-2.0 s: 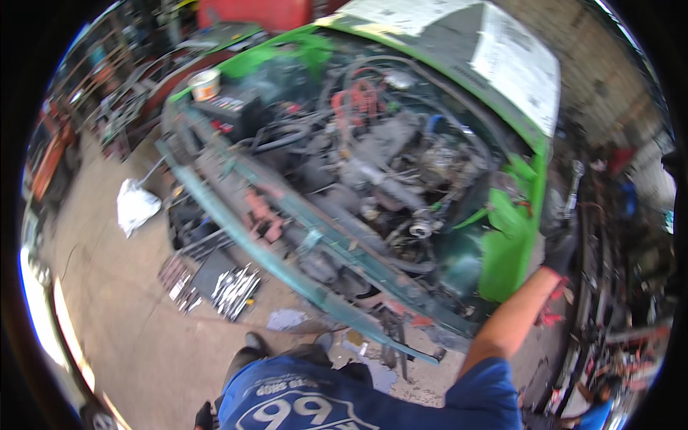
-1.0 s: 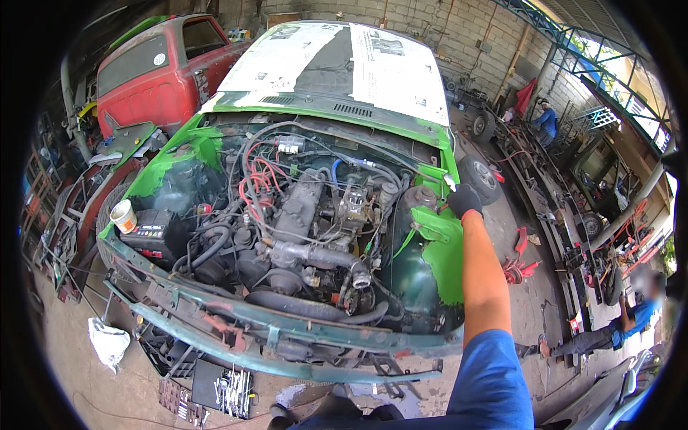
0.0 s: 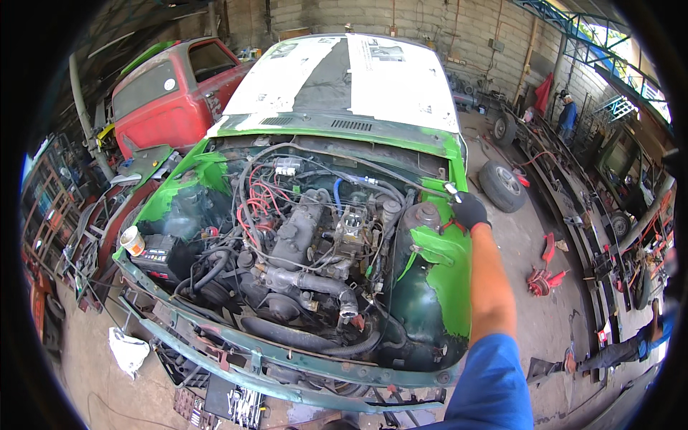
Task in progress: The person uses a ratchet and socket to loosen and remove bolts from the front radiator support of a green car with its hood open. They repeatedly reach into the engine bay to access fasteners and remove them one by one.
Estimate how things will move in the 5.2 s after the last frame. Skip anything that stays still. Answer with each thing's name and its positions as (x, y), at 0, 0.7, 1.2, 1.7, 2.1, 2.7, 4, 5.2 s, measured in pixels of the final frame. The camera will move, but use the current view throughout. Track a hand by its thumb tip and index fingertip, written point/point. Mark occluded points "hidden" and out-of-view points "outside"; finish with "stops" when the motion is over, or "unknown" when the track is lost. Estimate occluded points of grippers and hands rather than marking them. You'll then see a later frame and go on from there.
chrome ratchet wrench: (454, 193) (470, 212) (469, 217) (481, 215) (419, 205) (310, 349) (322, 415) outside
short chrome socket with adapter: hidden (449, 220) (433, 210) (417, 201) (384, 208) (122, 224) outside (201, 426)
left hand: outside (437, 240)/(430, 222) (443, 218)/(437, 209) (429, 215)/(432, 211) (396, 221)/(395, 222) (128, 232)/(128, 233) outside (210, 429)/(207, 427)
right hand: (452, 203)/(454, 200) (462, 224)/(462, 225) (463, 229)/(462, 230) (471, 226)/(470, 227) (406, 225)/(405, 215) (293, 354)/(308, 341) (322, 426)/(329, 424) outside

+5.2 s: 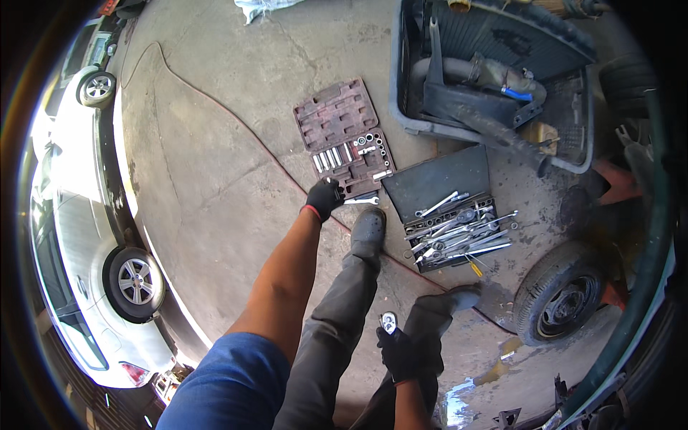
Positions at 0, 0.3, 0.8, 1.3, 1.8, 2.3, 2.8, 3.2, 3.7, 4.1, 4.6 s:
chrome ratchet wrench: (389, 325) (404, 324) (404, 320) (406, 328) (410, 325) (428, 323) outside outside hidden hidden hidden
chrome socket on extension bar: (456, 199) (456, 199) (456, 199) (453, 196) (450, 192) (437, 275) (385, 429) outside outside outside hidden
left hand: (343, 200)/(337, 192) (334, 167)/(331, 160) (383, 187)/(379, 184) (461, 199)/(465, 193) (451, 207)/(458, 201) (409, 295)/(412, 294) (384, 427)/(405, 414) outside unknown
right hand: (382, 332)/(383, 340) (394, 329)/(394, 340) (395, 324)/(393, 334) (399, 332)/(396, 340) (404, 333)/(399, 338) (417, 329)/(416, 332) outside outside unknown

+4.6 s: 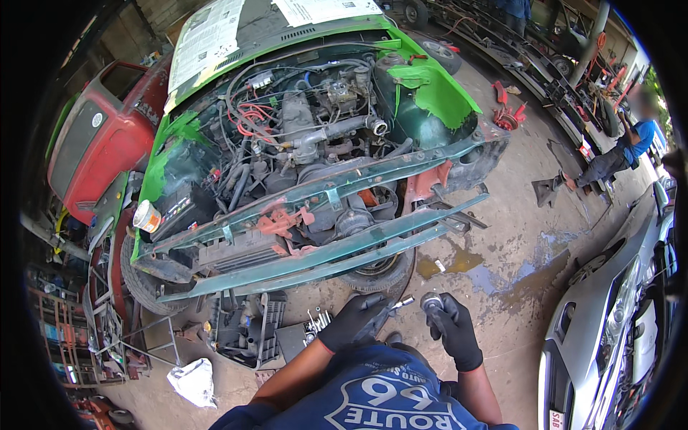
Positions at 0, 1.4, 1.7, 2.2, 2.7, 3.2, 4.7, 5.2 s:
chrome ratchet wrench: (433, 306) (387, 238) (376, 242) (369, 249) (377, 243) (376, 244) (396, 231) (385, 254)
chrome socket on extension bar: (401, 304) (383, 199) (380, 197) (380, 200) (383, 200) (381, 202) (388, 202) (397, 207)
left hand: (389, 308)/(392, 306) (375, 164)/(372, 162) (381, 165)/(378, 169) (378, 164)/(376, 167) (381, 168)/(379, 177) (366, 214)/(363, 195) (393, 168)/(391, 177) (395, 169)/(393, 178)
right hand: (433, 309)/(427, 311) (389, 223)/(381, 227) (392, 220)/(380, 223) (391, 226)/(380, 226) (396, 220)/(385, 227) (396, 222)/(378, 221) (386, 227)/(393, 212) (397, 226)/(394, 220)

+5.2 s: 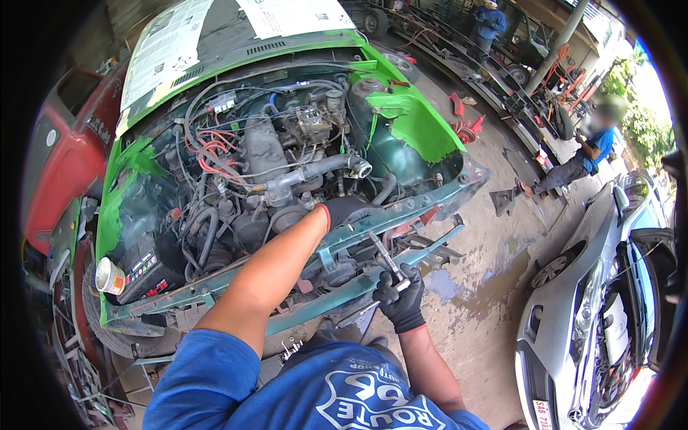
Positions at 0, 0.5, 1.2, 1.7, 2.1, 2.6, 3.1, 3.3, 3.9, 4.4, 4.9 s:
chrome ratchet wrench: (376, 302) (394, 280) (376, 303) (388, 286) (395, 277) (388, 265) (381, 278) (416, 280) (395, 280) (415, 280) (420, 273)
chrome socket on extension bar: (385, 255) (380, 251) (385, 256) (382, 258) (367, 238) (366, 237) (379, 253) (376, 252) (383, 253) stops
left hand: (382, 214)/(375, 220) (389, 219)/(376, 218) (391, 216)/(378, 216) (378, 217)/(384, 212) (353, 188)/(356, 184) (338, 179)/(334, 174) (356, 197)/(350, 195) (374, 210)/(370, 211) (390, 216)/(378, 215) (387, 217)/(375, 221) (394, 217)/(377, 221)
right hand: (387, 275)/(381, 267) (386, 278)/(382, 263) (398, 268)/(381, 269) (378, 272)/(377, 256) (355, 267)/(371, 250) (351, 260)/(367, 236) (372, 270)/(385, 246) (375, 275)/(384, 248) (382, 274)/(390, 255) (380, 278)/(390, 253) (386, 271)/(394, 251)

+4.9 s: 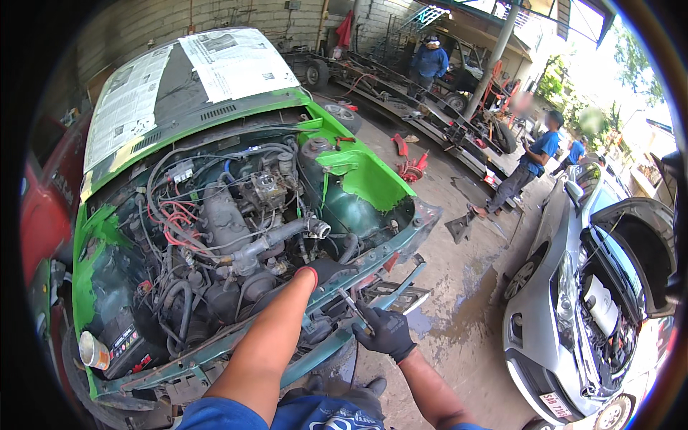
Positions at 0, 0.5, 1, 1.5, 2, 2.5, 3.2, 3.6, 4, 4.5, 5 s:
chrome ratchet wrench: (393, 316) (396, 316) (399, 316) (370, 320) (341, 352) (364, 331) (340, 355) (375, 330) (375, 334) (373, 329) (377, 329)
chrome socket on extension bar: (354, 307) (353, 304) (356, 305) (350, 302) (362, 320) (354, 315) stops
left hand: (358, 270)/(342, 275) (360, 271)/(341, 271) (364, 271)/(343, 271) (353, 270)/(334, 263) (347, 313)/(352, 306) (342, 312)/(348, 303) (344, 311)/(349, 305) (343, 310)/(351, 301) stops
right hand: (361, 321)/(364, 302) (366, 318)/(365, 303) (366, 313)/(364, 303) (361, 318)/(361, 307) (376, 319)/(360, 318) (359, 333)/(360, 317) (355, 327)/(347, 321) (362, 326)/(362, 315) (361, 331)/(363, 315) (357, 332)/(358, 316) (354, 335)/(352, 320)

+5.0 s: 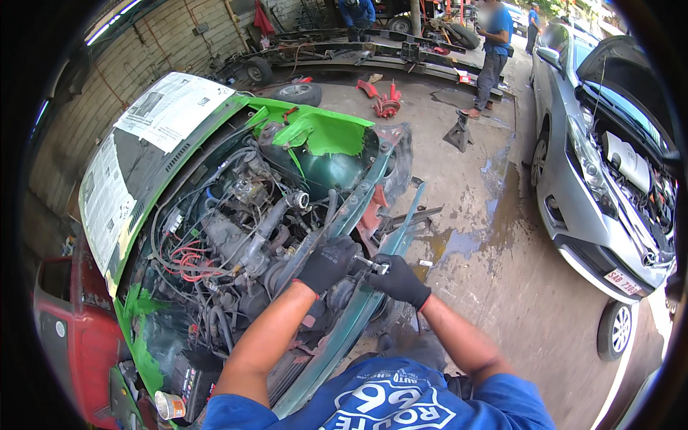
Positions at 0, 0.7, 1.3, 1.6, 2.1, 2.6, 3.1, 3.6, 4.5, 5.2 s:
chrome ratchet wrench: (393, 268) (398, 256) (492, 241) (511, 226) (504, 221) (398, 253) (395, 266) (402, 248) (389, 295) (403, 252)
chrome socket on extension bar: (365, 262) (364, 261) (470, 235) (498, 222) (489, 221) (376, 250) (378, 257) (363, 249) stops
left hand: (353, 263)/(356, 250) (356, 265)/(360, 246) (335, 253)/(340, 256) (332, 249)/(338, 255) (328, 248)/(340, 243) (363, 252)/(369, 244) (360, 253)/(367, 252) (361, 243)/(367, 249) (365, 236)/(364, 245) (364, 235)/(368, 248)
right hand: (373, 283)/(366, 269) (379, 275)/(370, 256) (486, 246)/(485, 237) (508, 233)/(510, 225) (500, 229)/(501, 225) (387, 262)/(380, 256) (381, 270)/(376, 269) (386, 263)/(387, 255) (381, 268)/(381, 268) (384, 267)/(386, 263)

